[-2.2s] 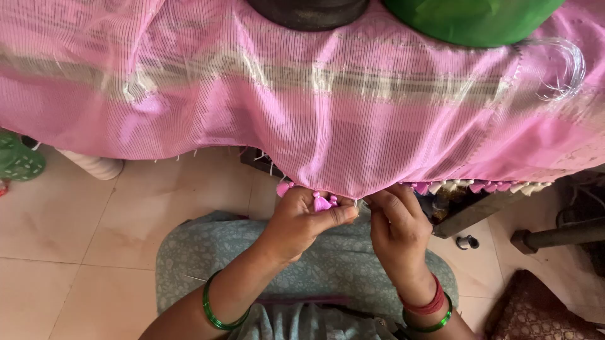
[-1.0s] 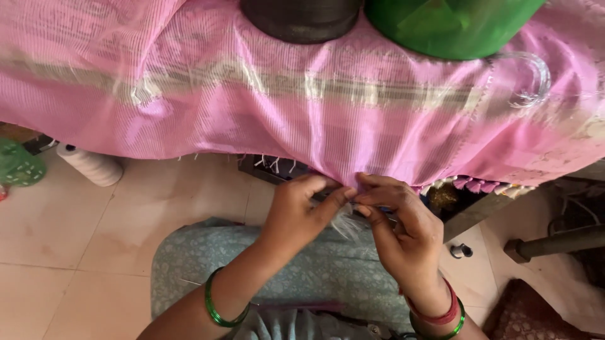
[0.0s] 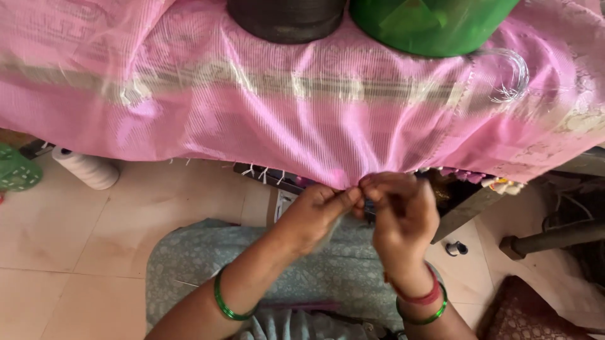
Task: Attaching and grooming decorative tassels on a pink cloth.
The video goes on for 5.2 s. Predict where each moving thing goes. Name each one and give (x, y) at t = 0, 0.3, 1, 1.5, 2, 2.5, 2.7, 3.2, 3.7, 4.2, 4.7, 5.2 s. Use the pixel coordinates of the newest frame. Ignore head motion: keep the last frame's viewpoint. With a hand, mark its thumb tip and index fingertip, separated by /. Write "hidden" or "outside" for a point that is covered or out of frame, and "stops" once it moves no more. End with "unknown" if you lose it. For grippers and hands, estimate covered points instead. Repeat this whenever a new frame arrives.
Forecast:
pink cloth with tasselled edge: (302, 104) (304, 103) (308, 106) (313, 102) (320, 95) (311, 98) (320, 97) (307, 95) (316, 96) (319, 101) (314, 97) (317, 95)
cream thread bundle (tassel): (338, 227) (348, 216) (463, 147) (465, 207) (329, 240) (336, 209) (341, 214) (345, 225) (352, 218) (333, 212) (335, 197) (339, 213)
left hand: (355, 193)/(367, 201) (349, 180)/(362, 193) (348, 195)/(352, 214) (346, 199)/(357, 191) (344, 195)/(351, 199) (333, 209)/(336, 207) (329, 201)/(328, 192) (344, 179)/(349, 186) (338, 190)/(345, 188) (333, 196)/(341, 196) (332, 196)/(341, 192) (340, 184)/(347, 187)

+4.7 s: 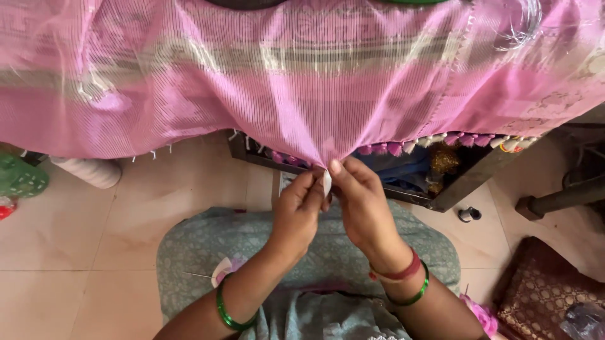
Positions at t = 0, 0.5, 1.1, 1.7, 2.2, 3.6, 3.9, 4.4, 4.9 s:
pink cloth with tasselled edge: (295, 80) (297, 79) (302, 82) (298, 86) (291, 88) (302, 87) (300, 82) (304, 83) (311, 83)
cream thread bundle (tassel): (327, 184) (333, 200) (333, 186) (329, 217) (336, 202) (325, 206) (330, 184) (318, 218) (323, 172)
silver thread strand: hidden hidden hidden hidden hidden (383, 198) (356, 199) (325, 197) (352, 203)
left hand: (325, 183)/(333, 178) (330, 170)/(338, 172) (331, 190)/(332, 182) (333, 184)/(343, 182) (327, 181)/(332, 176) (315, 174)/(327, 175) (320, 171)/(330, 171) (324, 175)/(334, 177) (327, 172)/(328, 174)
right hand: (337, 169)/(331, 172) (339, 184)/(328, 193) (339, 166)/(330, 175) (337, 189)/(324, 196) (405, 175)/(405, 172) (490, 231)/(485, 232) (494, 224)/(492, 221) (333, 223)/(320, 194) (401, 210)/(394, 185)

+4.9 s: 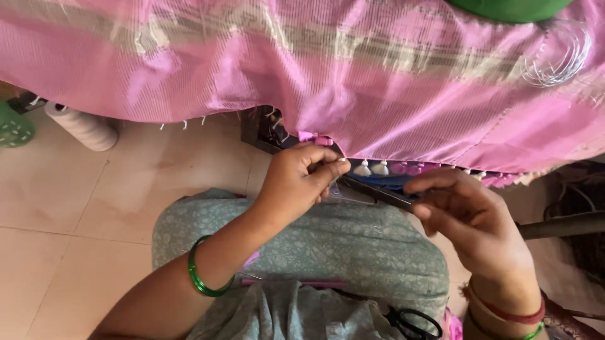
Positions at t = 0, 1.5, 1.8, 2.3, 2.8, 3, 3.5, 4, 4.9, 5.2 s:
pink cloth with tasselled edge: (342, 72) (342, 67) (338, 66) (340, 70) (327, 66) (331, 68) (333, 67) (326, 68) (337, 69) (330, 73)
cream thread bundle (tassel): (340, 165) (314, 205) (323, 187) (341, 172) (324, 177) (314, 204) (316, 194) (313, 199) (326, 163) (323, 177)
silver thread strand: (369, 201) (334, 163) (347, 167) (337, 169) (328, 171) (338, 174) (333, 172) stops
left hand: (346, 166)/(344, 168) (338, 168)/(338, 165) (335, 170)/(338, 168) (338, 173)/(331, 170) (331, 174)/(331, 174) (329, 178)/(330, 176) (330, 176)/(331, 175) (327, 178)/(328, 173) (322, 168)/(323, 161) (329, 174)/(325, 169)
right hand: (420, 214)/(416, 188) (358, 151)/(353, 136) (366, 176)/(360, 166) (346, 165)/(335, 156) (346, 176)/(342, 160) (355, 180)/(355, 171) (352, 182)/(350, 171) (344, 198)/(342, 183) (329, 150)/(324, 138) (348, 153)/(346, 137)

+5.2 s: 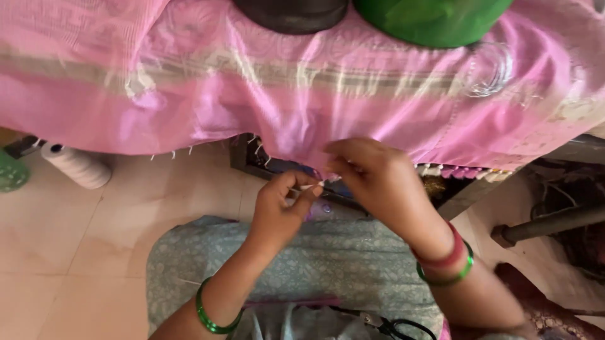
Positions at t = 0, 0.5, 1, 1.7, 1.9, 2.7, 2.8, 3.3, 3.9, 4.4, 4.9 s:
pink cloth with tasselled edge: (312, 96) (316, 89) (313, 90) (313, 89) (312, 89) (310, 87) (311, 88) (318, 88) (326, 90) (318, 90) (318, 93)
cream thread bundle (tassel): (312, 191) (322, 201) (320, 207) (318, 199) (323, 203) (327, 201) (319, 197) (328, 191) (327, 207) (317, 187) hidden
silver thread strand: (321, 183) (325, 184) (327, 181) (321, 179) (328, 186) (348, 210) (354, 203) (342, 211) (348, 190) (321, 177) hidden
left hand: (317, 188)/(313, 184) (328, 191)/(322, 187) (329, 189)/(321, 187) (315, 167)/(315, 173) (329, 178)/(330, 173) (321, 176)/(329, 174) (321, 177)/(325, 176) (329, 181)/(335, 177) (341, 192)/(344, 195) (324, 181)/(330, 176) (315, 180)/(318, 169)
right hand: (330, 167)/(327, 153) (339, 182)/(333, 180) (336, 180)/(332, 179) (334, 180)/(332, 177) (334, 182)/(331, 178) (366, 223)/(364, 221) (390, 221)/(386, 219) (333, 205)/(330, 206) (366, 180)/(361, 176) (324, 169)/(315, 164) (325, 160)/(321, 156)

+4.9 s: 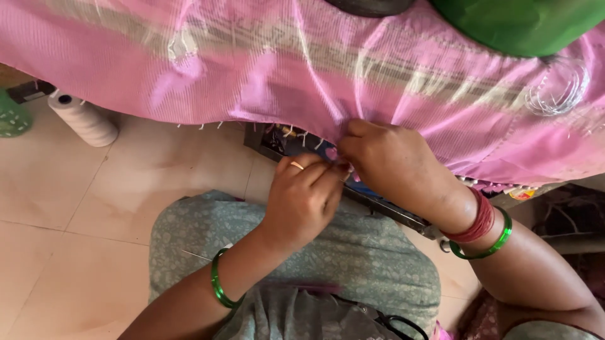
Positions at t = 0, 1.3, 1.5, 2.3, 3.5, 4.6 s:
pink cloth with tasselled edge: (355, 89) (349, 85) (352, 87) (347, 87) (339, 85) (341, 95)
cream thread bundle (tassel): hidden (326, 182) (331, 183) (346, 185) (332, 200) (337, 207)
silver thread strand: hidden (334, 177) (337, 178) (348, 181) hidden hidden
left hand: (339, 178)/(345, 168) (335, 179)/(333, 174) (335, 183)/(336, 174) (349, 188)/(339, 184) (347, 177)/(353, 179) (343, 198)/(337, 190)
right hand: (352, 159)/(348, 155) (348, 166)/(339, 160) (343, 157)/(336, 151) (358, 181)/(353, 179) (353, 182)/(349, 179) (354, 179)/(347, 188)

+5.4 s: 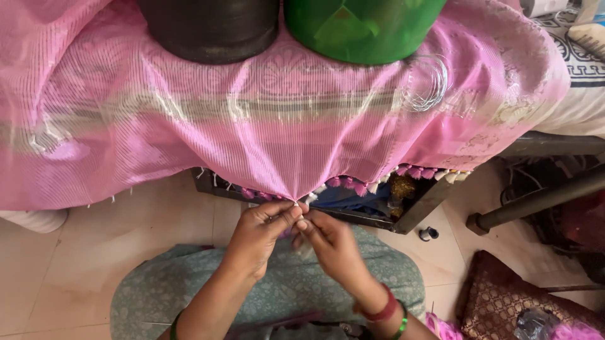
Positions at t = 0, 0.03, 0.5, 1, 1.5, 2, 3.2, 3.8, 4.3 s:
cream thread bundle (tassel): (302, 236) (302, 231) (283, 222) (291, 227) (280, 226) (287, 205) (269, 237) (284, 209) (268, 218)
silver thread strand: hidden hidden (430, 72) (368, 124) (334, 226) (261, 231) (299, 229) (281, 205) (279, 203)
left hand: (296, 212)/(303, 209) (295, 212)/(302, 208) (293, 206)/(296, 205) (291, 208)/(298, 208) (272, 200)/(284, 203) (283, 206)/(295, 208) (286, 209)/(290, 209) (285, 209)/(291, 203) (282, 208)/(278, 204)
right hand: (305, 223)/(300, 229) (311, 225)/(307, 226) (450, 55)/(448, 46) (365, 183)/(357, 185) (389, 248)/(382, 250) (294, 254)/(279, 232) (319, 239)/(310, 222) (272, 202)/(264, 196) (275, 189)/(272, 180)

